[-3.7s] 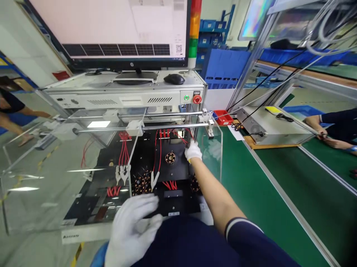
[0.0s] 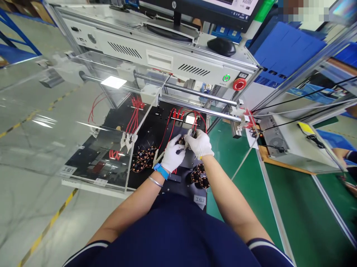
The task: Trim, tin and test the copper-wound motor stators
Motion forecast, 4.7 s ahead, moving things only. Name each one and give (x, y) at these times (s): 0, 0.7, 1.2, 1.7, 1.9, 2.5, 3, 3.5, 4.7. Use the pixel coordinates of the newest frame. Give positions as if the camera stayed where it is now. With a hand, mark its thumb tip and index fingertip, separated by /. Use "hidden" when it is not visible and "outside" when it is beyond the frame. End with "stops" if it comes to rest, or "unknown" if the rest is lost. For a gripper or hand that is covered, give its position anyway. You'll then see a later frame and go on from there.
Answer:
white test clip with red leads: (158, 157) (158, 157) (158, 157) (158, 157) (158, 157) (158, 157) (158, 157) (157, 153) (166, 143)
white test clip with red leads: hidden hidden hidden hidden (207, 142) (198, 144) (196, 146) (195, 143) hidden
left hand: (182, 150)/(185, 149) (183, 150)/(186, 150) (184, 150)/(186, 150) (186, 151)/(187, 150) (186, 151)/(187, 150) (186, 150)/(187, 150) (187, 150)/(187, 149) (170, 159)/(161, 147) (162, 133)/(163, 132)
right hand: (185, 136)/(189, 135) (186, 136)/(191, 134) (202, 136)/(207, 135) (198, 143)/(200, 144) (201, 140)/(202, 142) (199, 136)/(200, 139) (196, 139)/(199, 141) (190, 146)/(192, 137) (175, 151)/(174, 151)

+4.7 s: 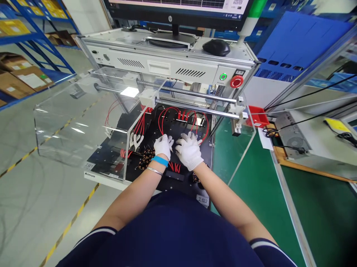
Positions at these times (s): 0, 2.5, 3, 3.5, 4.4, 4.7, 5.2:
copper-wound motor stator: hidden (116, 154) (125, 129) (123, 127) (121, 129) (120, 127) (117, 125)
white test clip with red leads: (133, 140) (133, 140) (130, 137) (124, 137) (127, 140) stops
white test clip with red leads: (138, 141) (138, 141) (139, 140) (149, 139) hidden hidden (137, 128)
left hand: (165, 133)/(166, 132) (123, 154)/(123, 156) (123, 134)/(126, 132) (116, 145)/(119, 141) (123, 135)/(129, 132) (119, 137)/(123, 127) (120, 137)/(123, 131)

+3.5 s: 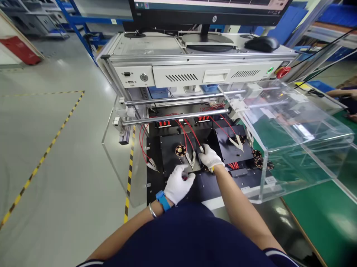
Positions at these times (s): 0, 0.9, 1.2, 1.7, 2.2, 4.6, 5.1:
white test clip with red leads: (191, 160) (191, 162) (189, 150) stops
white test clip with red leads: (202, 151) hidden hidden (195, 145) (195, 145) (185, 136) (191, 145)
left hand: (190, 173)/(188, 167) (185, 159)/(190, 154) (185, 163)/(188, 151) (183, 163)/(186, 155) (188, 158)/(191, 157) (172, 106)/(171, 110) (183, 160)/(189, 157)
right hand: (200, 153)/(200, 147) (190, 154)/(196, 140) (194, 158)/(198, 138) (192, 135)/(193, 133) (194, 135)/(196, 133) (186, 136)/(183, 130) (185, 134)/(187, 130)

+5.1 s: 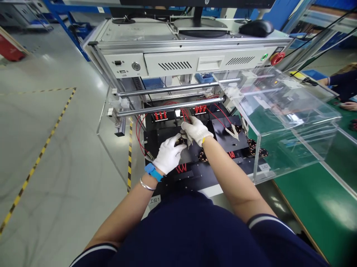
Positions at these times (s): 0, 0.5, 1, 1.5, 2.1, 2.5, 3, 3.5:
white test clip with red leads: (150, 156) (150, 156) (150, 156) (150, 156) (150, 159) (159, 164) (163, 157) (164, 153)
left hand: (180, 151)/(187, 147) (183, 149)/(184, 149) (183, 149)/(184, 149) (183, 149)/(184, 149) (160, 155)/(151, 149) (157, 155)/(158, 159) (166, 150)/(162, 149) (161, 143)/(162, 144)

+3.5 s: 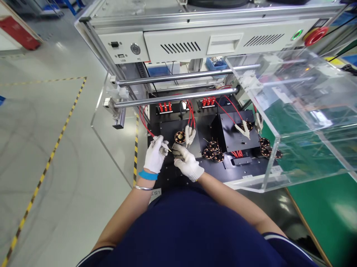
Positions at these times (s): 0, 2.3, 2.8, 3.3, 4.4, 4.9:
copper-wound motor stator: (248, 126) (248, 126) (248, 126) hidden (283, 157) (317, 183)
clear acrylic sliding cover: (298, 117) hidden (138, 145) stops
white test clip with red leads: (242, 131) (242, 131) (242, 131) (236, 128) (225, 149) (225, 149)
white test clip with red leads: hidden hidden (260, 121) (260, 121) (276, 105) hidden
white test clip with red leads: (259, 122) (259, 122) (253, 118) (260, 112) hidden hidden
right hand: (175, 161)/(173, 146) (288, 136)/(275, 138) (254, 111)/(253, 115) (262, 109)/(261, 100) (270, 109)/(272, 107) unknown

